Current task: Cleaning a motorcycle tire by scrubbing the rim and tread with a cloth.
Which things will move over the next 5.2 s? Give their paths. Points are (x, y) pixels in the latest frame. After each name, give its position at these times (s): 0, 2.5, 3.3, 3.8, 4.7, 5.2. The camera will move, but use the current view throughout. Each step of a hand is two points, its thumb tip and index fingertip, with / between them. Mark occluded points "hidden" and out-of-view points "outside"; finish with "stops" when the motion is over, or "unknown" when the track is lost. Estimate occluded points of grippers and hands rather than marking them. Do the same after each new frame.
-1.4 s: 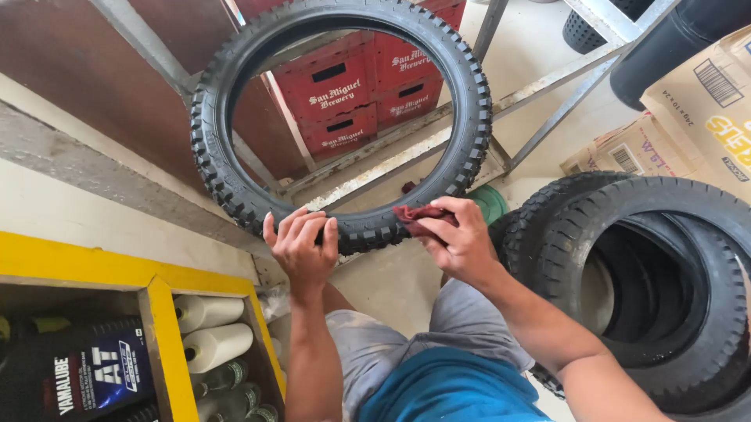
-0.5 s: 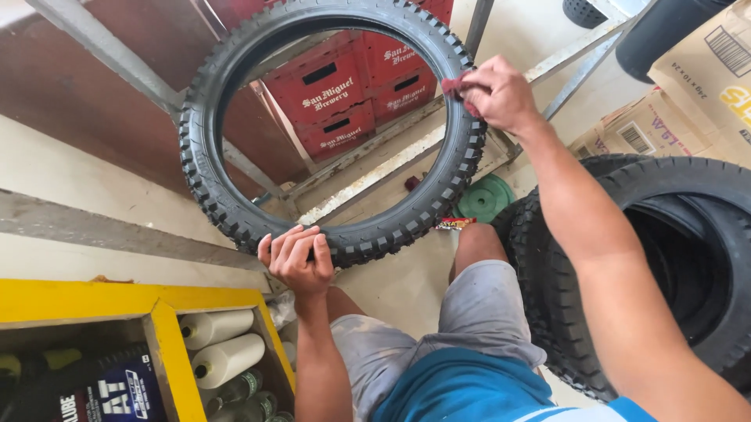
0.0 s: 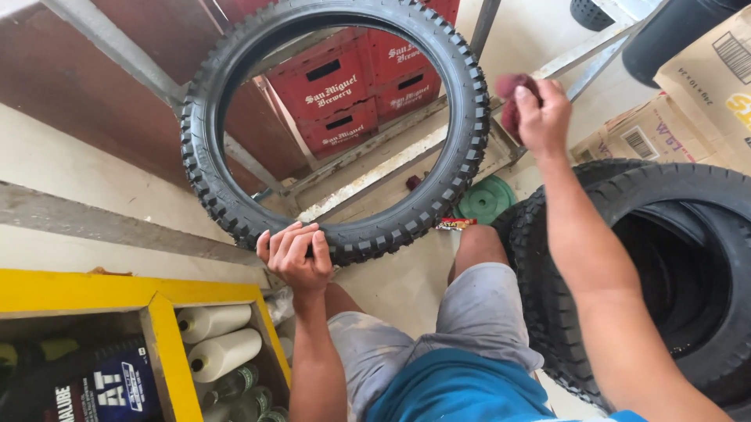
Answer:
dark red cloth: (513, 100) hidden hidden (427, 168) (421, 184) (457, 117)
left hand: (320, 230)/(322, 239) (316, 230)/(321, 227) (328, 250)/(286, 215) (335, 228)/(333, 222) (325, 226)/(329, 223) (324, 224)/(328, 221)
right hand: (517, 91)/(518, 91) (289, 15)/(289, 15) (295, 236)/(275, 235) (455, 188)/(432, 192) (446, 185)/(429, 177) (457, 126)/(463, 108)

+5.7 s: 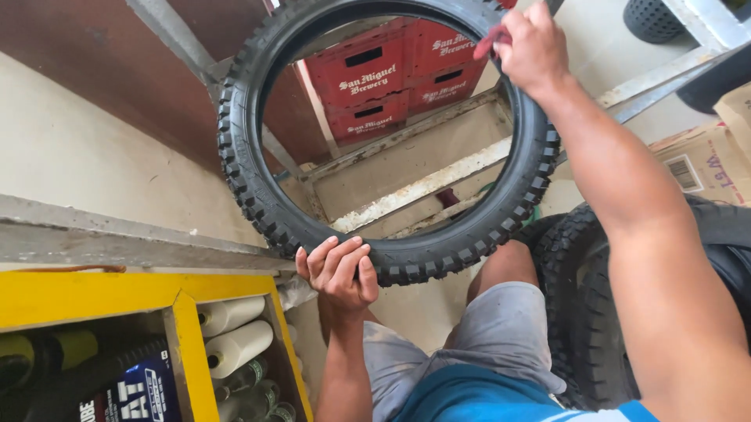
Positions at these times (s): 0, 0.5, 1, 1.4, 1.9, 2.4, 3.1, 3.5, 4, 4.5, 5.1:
dark red cloth: (490, 42) (514, 119) (419, 263) (452, 241) (573, 201) (522, 169) (513, 79) (500, 49) (517, 108) (493, 208) (392, 284)
left hand: (363, 258)/(370, 253) (363, 262)/(369, 256) (367, 269)/(368, 259) (363, 267)/(369, 260) (364, 265)/(369, 264) (362, 265)/(369, 265) (365, 260)/(373, 255) (365, 259)/(373, 254) (365, 266)/(373, 260) (364, 266)/(369, 260) (368, 290)/(364, 254)
right hand: (501, 39)/(492, 42) (520, 127)/(522, 117) (417, 285)/(413, 272) (462, 269)/(445, 262) (577, 173)/(569, 170) (505, 185)/(513, 163) (538, 40)/(537, 53) (513, 12)/(528, 26) (533, 112)/(542, 114) (504, 222)/(519, 225) (415, 294)/(428, 294)

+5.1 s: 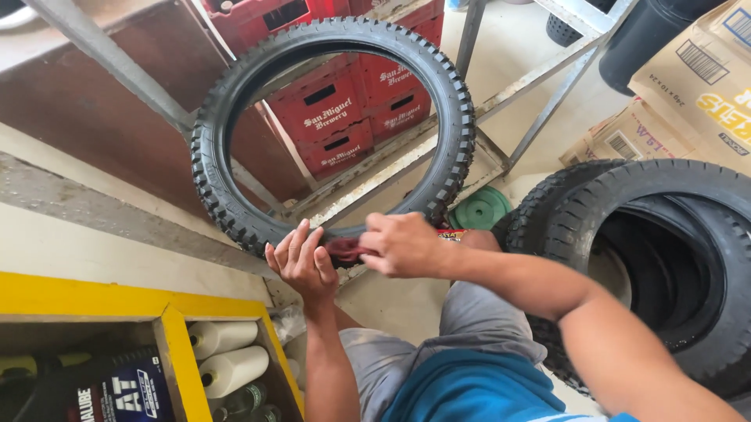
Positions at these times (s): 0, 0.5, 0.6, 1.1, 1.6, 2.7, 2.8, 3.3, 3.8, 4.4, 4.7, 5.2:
dark red cloth: (346, 249) (393, 201) (372, 219) (336, 242) (359, 234) (424, 70) (425, 73) (435, 153) (433, 157) (363, 236) (423, 197) (459, 104)
left hand: (323, 253)/(320, 230) (328, 249)/(318, 226) (330, 254)/(313, 223) (361, 267)/(317, 222) (349, 212)/(336, 201) (341, 196)/(330, 210) (341, 197)/(331, 212) (340, 206)/(326, 215) (340, 208)/(327, 217) (331, 201)/(320, 207) stops
right hand: (367, 254)/(378, 253) (404, 212)/(414, 207) (377, 231)/(382, 224) (330, 249)/(325, 225) (362, 257)/(368, 231) (437, 62)/(443, 66) (441, 69)/(445, 74) (437, 160)/(443, 156) (431, 161)/(439, 158) (375, 252)/(379, 244) (436, 199)/(435, 196) (457, 116)/(465, 100)

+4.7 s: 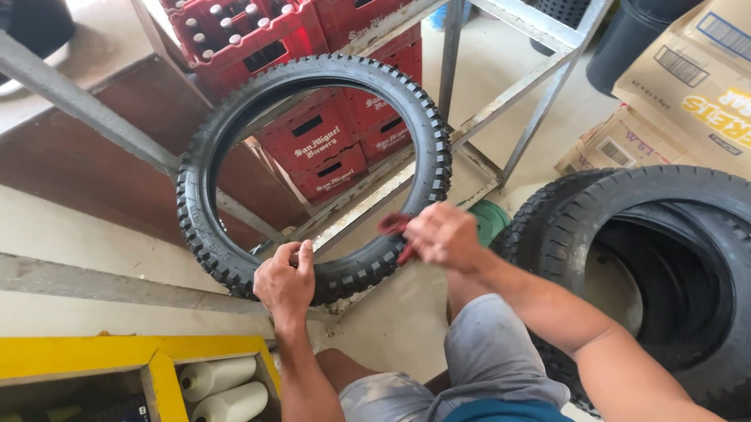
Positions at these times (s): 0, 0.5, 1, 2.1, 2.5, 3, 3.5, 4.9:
dark red cloth: (399, 232) (429, 138) (447, 186) (346, 277) (365, 271) (413, 212) (425, 134) (445, 118)
right hand: (412, 234)/(412, 230) (428, 149)/(435, 133) (443, 213)/(440, 201) (345, 299)/(338, 295) (383, 278)/(378, 272) (422, 197)/(421, 195) (432, 113)/(434, 122) (436, 133)/(437, 128)

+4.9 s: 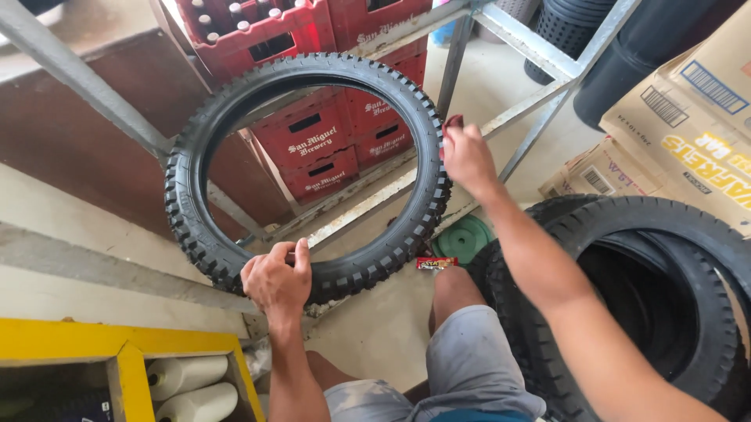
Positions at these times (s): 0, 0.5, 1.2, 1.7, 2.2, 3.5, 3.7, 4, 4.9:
dark red cloth: (452, 129) (429, 219) (302, 312) (217, 305) (349, 264) (401, 267) (405, 259) (390, 252) (377, 232)
left hand: (304, 241)/(295, 249) (292, 251)/(290, 257) (354, 341)/(354, 340) (366, 340)/(366, 337) (328, 335)/(324, 329) (372, 258)/(379, 223) (394, 259)/(393, 232) (376, 259)/(371, 239) (282, 258)/(293, 249)
right hand: (442, 143)/(442, 139) (411, 250)/(413, 233) (314, 321)/(302, 308) (210, 305)/(215, 298) (364, 282)/(355, 269) (405, 262)/(394, 235) (404, 254)/(389, 226) (403, 222)/(398, 216) (433, 167)/(423, 162)

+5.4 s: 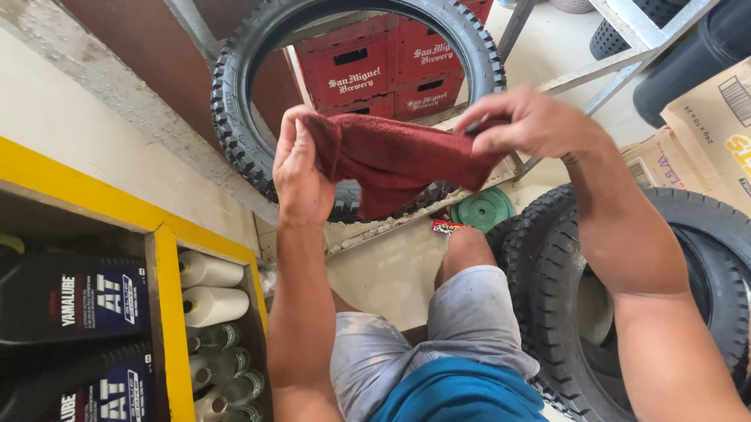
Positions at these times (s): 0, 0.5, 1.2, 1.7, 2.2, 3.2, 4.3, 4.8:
dark red cloth: (399, 158) (391, 146) (438, 107) (411, 91) (379, 80) (395, 212) (388, 206) (415, 200)
left hand: (302, 124)/(315, 120) (300, 99)/(310, 120) (346, 121)/(362, 111) (324, 100)/(324, 98) (259, 85)/(263, 89) (318, 235)/(322, 235) (320, 227)/(305, 223) (379, 217)/(364, 202)
right hand: (472, 151)/(454, 135) (481, 101)/(481, 90) unknown

